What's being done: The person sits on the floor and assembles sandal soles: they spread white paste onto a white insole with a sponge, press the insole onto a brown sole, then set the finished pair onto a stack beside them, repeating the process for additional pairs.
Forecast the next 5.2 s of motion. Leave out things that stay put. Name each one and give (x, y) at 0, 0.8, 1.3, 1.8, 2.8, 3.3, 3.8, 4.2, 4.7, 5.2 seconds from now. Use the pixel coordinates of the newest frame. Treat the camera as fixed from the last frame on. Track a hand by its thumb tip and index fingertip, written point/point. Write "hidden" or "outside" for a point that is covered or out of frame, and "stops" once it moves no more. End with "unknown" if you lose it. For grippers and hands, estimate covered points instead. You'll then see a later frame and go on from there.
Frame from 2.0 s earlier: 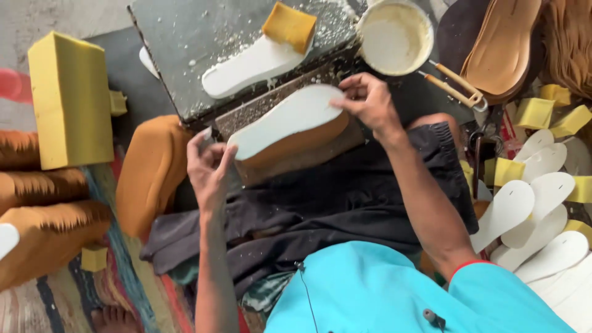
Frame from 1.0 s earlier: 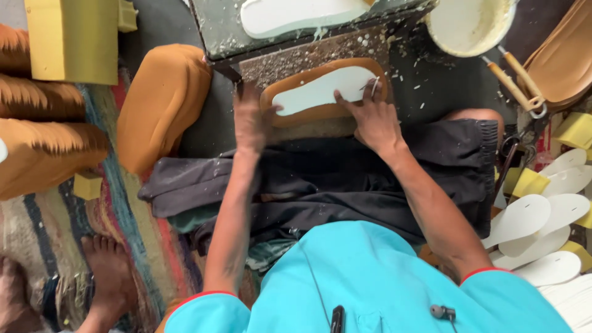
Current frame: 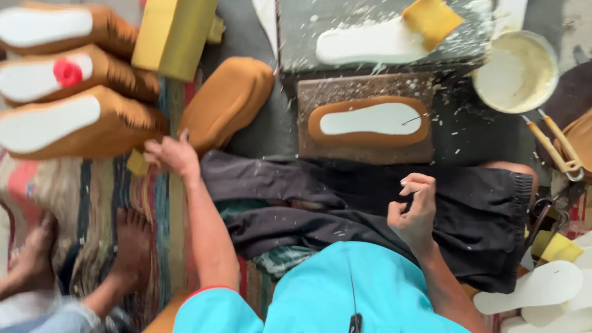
yellow paste sponge: (432, 20) (432, 20) (432, 20) (432, 20) (432, 20) (522, 33) (560, 51) (474, 7) (486, 16) (361, 86)
white insole: (370, 43) (370, 43) (370, 43) (370, 43) (370, 43) (370, 43) (370, 43) (370, 43) (370, 43) (399, 46)
brown sole: (220, 104) (304, 120) (389, 122) (388, 112) (377, 109) (426, 132) stops
left hand: (184, 135)/(173, 144) (276, 161)/(279, 159) (305, 129)/(294, 116) (309, 118)/(304, 105) (312, 113)/(303, 103) (322, 77)/(324, 65) (328, 76)/(331, 69) (316, 71)/(330, 62) (363, 39)/(354, 43) (385, 18)/outside
right hand: (400, 204)/(402, 195) (346, 178)/(374, 128) (429, 133)/(438, 113) (429, 110)/(434, 100) (415, 106)/(432, 99) (495, 57)/(517, 40) (512, 69)/(544, 46) (444, 35)/(450, 25) (461, 41)/(475, 15) (355, 112)/(358, 83)

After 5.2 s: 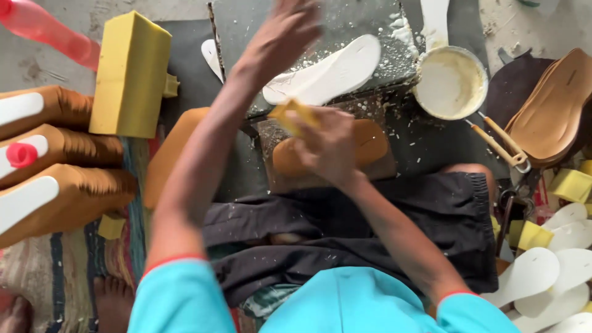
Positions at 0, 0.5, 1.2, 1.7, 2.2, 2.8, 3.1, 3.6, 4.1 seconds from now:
yellow paste sponge: (294, 117) (382, 98) (419, 121) (371, 47) (353, 64) stops
white insole: (324, 77) (345, 64) (345, 64) (278, 83) (284, 156) (323, 139) (320, 142) (321, 144) (327, 148)
left hand: (314, 51)/(319, 33) (286, 114)/(277, 101) (302, 116)/(296, 83) (226, 131)/(222, 119) (219, 195)/(217, 186) (269, 151)/(251, 132) (275, 155)/(259, 142) (281, 155)/(267, 146) (284, 165)/(290, 141)
right hand: (299, 139)/(295, 113) (381, 108)/(386, 83) (415, 131)/(426, 112) (362, 74)/(375, 46) (330, 130)/(334, 101) (376, 126)/(387, 112) (361, 137)/(375, 130) (359, 162)/(339, 143) (352, 174)/(335, 148)

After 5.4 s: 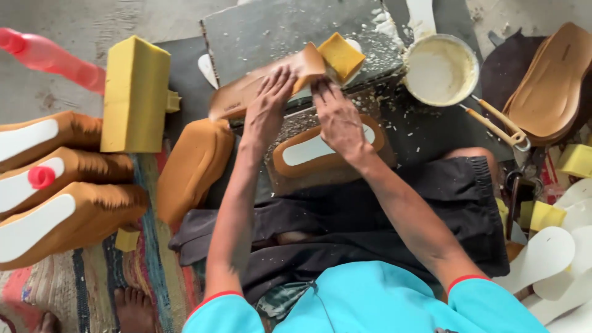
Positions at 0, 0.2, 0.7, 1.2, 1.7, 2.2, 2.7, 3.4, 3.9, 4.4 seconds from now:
yellow paste sponge: (341, 56) (341, 56) (341, 56) (341, 56) (341, 56) (341, 56) (341, 56) (366, 66) (454, 85) (310, 95)
brown sole: (264, 83) (265, 82) (257, 92) (232, 208) (338, 172) (338, 148) (326, 146) (337, 175) stops
left hand: (273, 92)/(289, 63) (278, 103)/(291, 73) (277, 93)/(282, 68) (229, 173)/(236, 152) (287, 203)/(292, 179) (273, 154)/(272, 139) (269, 150)/(263, 144) (263, 119)/(265, 107) (262, 122)/(265, 114) (271, 133)/(277, 114)
right hand: (331, 110)/(319, 80) (323, 114)/(313, 88) (325, 108)/(315, 84) (312, 137)/(307, 92) (382, 158)/(385, 141) (376, 137)/(381, 124) (375, 134)/(385, 124) (365, 75)/(369, 45) (455, 93)/(453, 84) (325, 99)/(319, 81)

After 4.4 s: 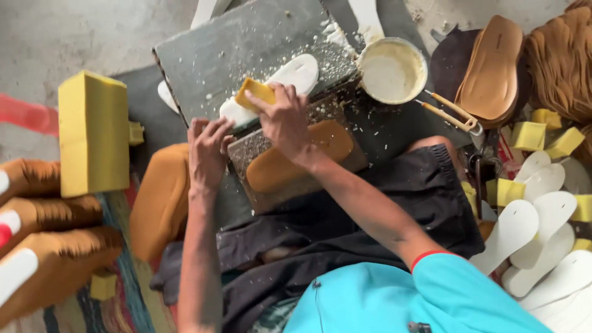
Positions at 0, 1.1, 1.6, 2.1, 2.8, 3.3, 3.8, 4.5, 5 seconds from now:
yellow paste sponge: (254, 95) (239, 153) (288, 94) (338, 56) (340, 70) stops
white insole: (280, 83) (280, 83) (255, 98) (243, 96) (266, 194) (297, 142) (288, 149) (295, 155) (298, 150)
left hand: (231, 141)/(233, 121) (290, 69)/(302, 38) (222, 136)/(220, 126) (196, 116)/(192, 111) (211, 233)/(207, 224) (242, 179)/(228, 174) (249, 170)/(232, 163) (257, 175)/(242, 167) (213, 172)/(205, 164)
right hand: (275, 102)/(266, 85) (241, 167)/(234, 152) (300, 112)/(278, 99) (336, 90)/(340, 54) (309, 163)/(304, 140) (342, 130)/(349, 116) (326, 138)/(336, 130) (329, 171)/(297, 155) (351, 154)/(347, 151)

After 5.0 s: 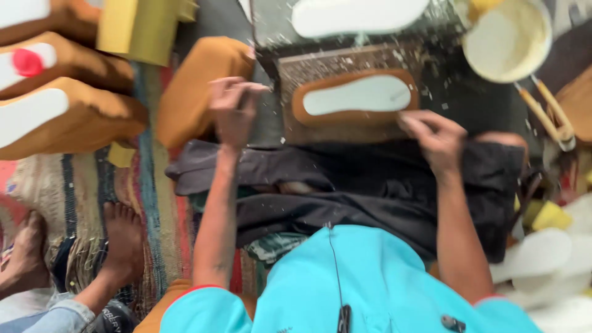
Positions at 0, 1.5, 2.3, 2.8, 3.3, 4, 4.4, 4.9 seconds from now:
yellow paste sponge: (482, 7) (482, 7) (375, 61) (417, 46) (480, 49) outside outside (278, 35)
brown sole: (196, 90) (365, 91) (353, 108) stops
left hand: (257, 89)/(252, 78) (304, 100)/(295, 86) (246, 132)/(236, 122) (250, 132)/(243, 124) (246, 135)/(242, 128) (293, 49)/(305, 38) (305, 53)/(305, 44) outside
right hand: (414, 120)/(410, 115) (399, 87)/(409, 81) (394, 72)/(389, 61) (441, 52)/(434, 51) (480, 55)/(492, 46) (388, 19)/(390, 7) (389, 8)/outside (295, 62)/(299, 34)

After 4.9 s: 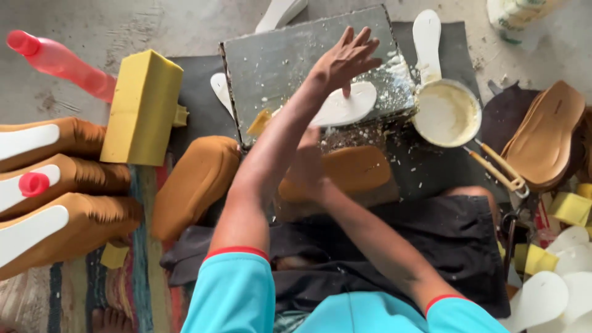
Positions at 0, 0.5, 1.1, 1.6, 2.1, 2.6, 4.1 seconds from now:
yellow paste sponge: (262, 123) (301, 116) (353, 86) (348, 99) stops
white insole: (337, 107) (320, 100) (284, 107) (301, 196) (348, 159) (323, 170) (326, 166)
left hand: (345, 85)/(376, 62) (267, 128)/(271, 117) (203, 112)/(201, 105) (227, 219)/(226, 214) (283, 179)/(274, 171) (279, 178)/(266, 171) (188, 161)/(177, 159)
right hand: (276, 142)/(278, 122) (312, 133)/(302, 112) (348, 106)/(360, 86) (337, 167)/(344, 138) (389, 159)/(402, 149) (360, 165)/(375, 157) (444, 180)/(434, 180)

